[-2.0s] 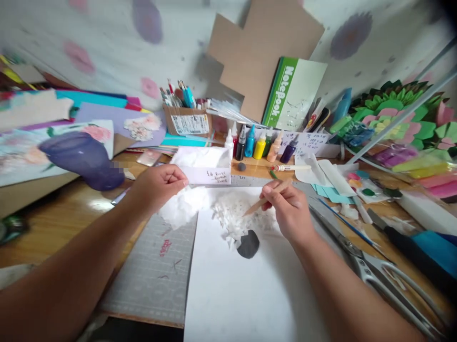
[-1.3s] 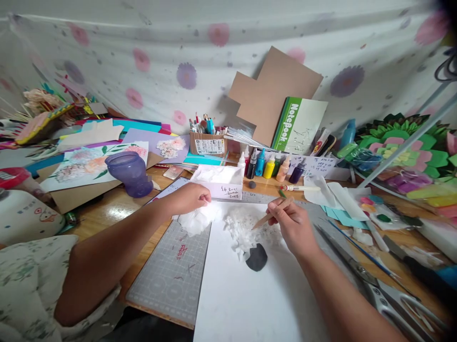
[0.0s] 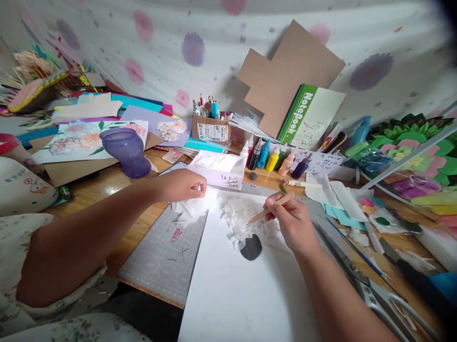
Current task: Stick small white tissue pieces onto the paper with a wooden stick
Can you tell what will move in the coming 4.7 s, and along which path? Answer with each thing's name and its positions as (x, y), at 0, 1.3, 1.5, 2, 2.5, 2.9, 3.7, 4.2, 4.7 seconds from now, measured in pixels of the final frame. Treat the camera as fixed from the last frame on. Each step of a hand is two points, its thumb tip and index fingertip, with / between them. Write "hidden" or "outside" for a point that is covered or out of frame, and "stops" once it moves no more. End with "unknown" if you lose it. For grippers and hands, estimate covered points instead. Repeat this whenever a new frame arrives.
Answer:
wooden craft stick: (271, 208) (269, 213) (271, 205) (277, 204) (284, 211) (282, 217) (266, 221) (288, 212) (268, 211)
small white tissue piece: (202, 191) (251, 216) (250, 225) (249, 235) (250, 228) (248, 239) (247, 236) (246, 235) (243, 235)
left hand: (202, 193)/(202, 196) (253, 208)/(248, 212) (251, 216)/(246, 219) (250, 229)/(247, 235) (252, 223)/(247, 230) (253, 232)/(247, 239) (247, 230)/(244, 234) (243, 227)/(237, 227) (250, 252)/(242, 230)
right hand: (267, 199)/(266, 210) (262, 207)/(265, 217) (260, 202)/(264, 214) (271, 199)/(273, 210) (276, 203)/(279, 213) (275, 211)/(279, 219) (254, 223)/(260, 234) (273, 206)/(280, 218) (261, 208)/(266, 219)

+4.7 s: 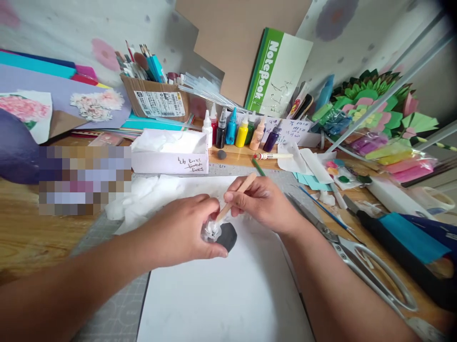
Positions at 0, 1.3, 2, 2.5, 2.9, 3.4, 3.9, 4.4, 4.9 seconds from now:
wooden craft stick: (236, 198) (253, 184) (258, 193) (250, 202) (244, 204) (223, 201) (261, 180) (259, 179) (289, 185)
small white tissue piece: hidden hidden (216, 259) (224, 228) (225, 223) (211, 228) hidden hidden hidden
left hand: (222, 249)/(210, 225) (128, 219)/(131, 196) (226, 256)/(215, 255) (228, 220)/(222, 227) (227, 216)/(221, 224) (209, 219)/(197, 231) (101, 209)/(99, 206) (128, 224)/(138, 209) (188, 221)/(180, 226)
right hand: (224, 196)/(234, 208) (248, 173)/(248, 184) (254, 186)/(252, 192) (235, 205)/(243, 208) (229, 208)/(242, 213) (217, 207)/(231, 219) (267, 160)/(266, 174) (265, 159)/(265, 174) (324, 163)/(290, 172)

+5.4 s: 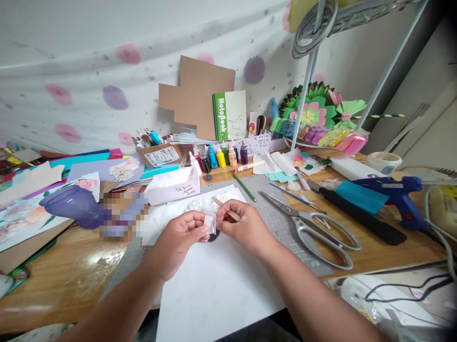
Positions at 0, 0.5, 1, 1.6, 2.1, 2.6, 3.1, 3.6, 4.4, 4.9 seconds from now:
wooden craft stick: (228, 210) (222, 210) (213, 227) (201, 267) (204, 266) (202, 262) (200, 259) (211, 266) (208, 268) (208, 268)
small white tissue piece: (210, 224) (207, 224) (200, 244) (205, 241) (206, 241) (203, 239) (200, 237) hidden hidden hidden
left hand: (210, 226)/(208, 223) (176, 226)/(180, 215) (197, 242)/(194, 251) (195, 240)/(193, 252) (197, 242)/(200, 250) unknown
right hand: (218, 224)/(220, 220) (213, 222)/(216, 220) (206, 242)/(204, 239) (201, 270)/(190, 255) (202, 267)/(193, 256) (201, 260)/(193, 252) (202, 261)/(193, 251) (209, 264)/(197, 258) (206, 266)/(196, 261) (206, 266)/(196, 261)

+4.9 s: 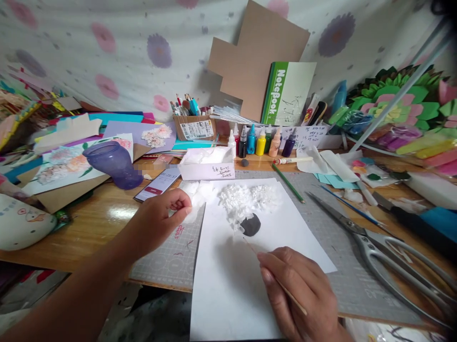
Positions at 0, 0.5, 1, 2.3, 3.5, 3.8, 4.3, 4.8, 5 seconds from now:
wooden craft stick: (275, 276) (273, 283) (256, 266) (269, 281) (274, 282) (294, 260) (289, 241) (283, 247) (281, 250)
small white tissue piece: (191, 214) (249, 240) (244, 234) hidden hidden hidden hidden hidden hidden
left hand: (190, 208)/(188, 212) (241, 236)/(243, 243) (236, 228)/(241, 235) (182, 221)/(194, 211) (237, 232)/(238, 240) (243, 248)/(243, 243) (246, 255)/(244, 244) (239, 241)/(236, 247) (239, 235)/(236, 243)
right hand: (269, 271)/(259, 262) (270, 279)/(257, 272) (254, 266)/(243, 255) (266, 275)/(255, 269) (271, 275)/(259, 276) (292, 254)/(280, 257) (290, 230)/(284, 253) unknown

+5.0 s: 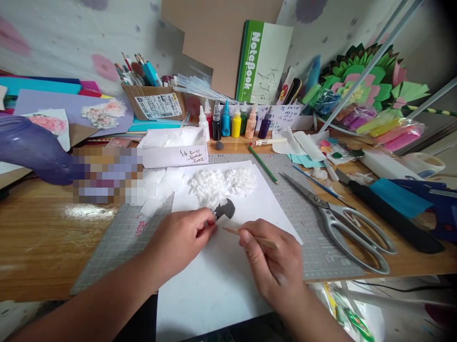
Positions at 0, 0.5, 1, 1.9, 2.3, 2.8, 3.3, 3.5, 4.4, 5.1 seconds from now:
wooden craft stick: (251, 237) (239, 255) (229, 253) (246, 239) (241, 252) (250, 230) (249, 251) (271, 243) (247, 239) (253, 243)
small white tissue piece: hidden hidden hidden hidden hidden (179, 216) (227, 229) (226, 228) (222, 226) hidden
left hand: (211, 225)/(208, 233) (209, 228)/(211, 236) (208, 229)/(210, 236) (131, 219)/(132, 207) (147, 212)/(148, 203) (170, 218)/(168, 223) (224, 220)/(225, 226) (220, 223)/(223, 229) (207, 226)/(210, 232) (142, 209)/(150, 199)
right hand: (247, 234)/(237, 239) (236, 254)/(224, 250) (229, 252)/(215, 240) (242, 239)/(231, 235) (235, 250)/(224, 248) (248, 233)/(236, 232) (249, 248)/(237, 255) (266, 239)/(254, 245) (242, 236)/(231, 237) (249, 239)/(240, 245)

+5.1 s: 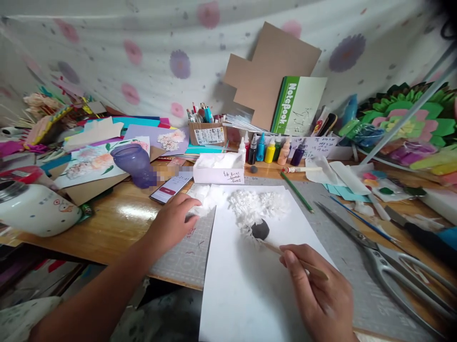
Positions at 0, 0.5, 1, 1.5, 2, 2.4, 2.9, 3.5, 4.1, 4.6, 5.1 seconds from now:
wooden craft stick: (294, 260) (291, 262) (296, 259) (318, 258) (321, 256) (315, 255) (306, 250) (309, 252) (312, 252) (315, 252) (318, 248)
small white tissue piece: hidden (254, 229) (275, 237) (267, 240) (266, 244) (269, 249) (269, 253) (269, 252) (269, 243) (268, 244) (267, 239)
left hand: (195, 213)/(201, 207) (252, 224)/(250, 229) (270, 234)/(267, 241) (259, 239)/(255, 248) (257, 241)/(258, 251) (256, 243)/(261, 252) (253, 251)/(261, 248) (257, 250)/(259, 251) (255, 254)/(257, 258) (252, 246)/(253, 254) (256, 235)/(256, 241)
right hand: (290, 255)/(281, 260) (290, 257)/(279, 260) (295, 254)/(282, 259) (318, 249)/(304, 254) (321, 247)/(306, 252) (316, 247)/(303, 256) (305, 241)/(294, 253) (306, 241)/(295, 255) unknown

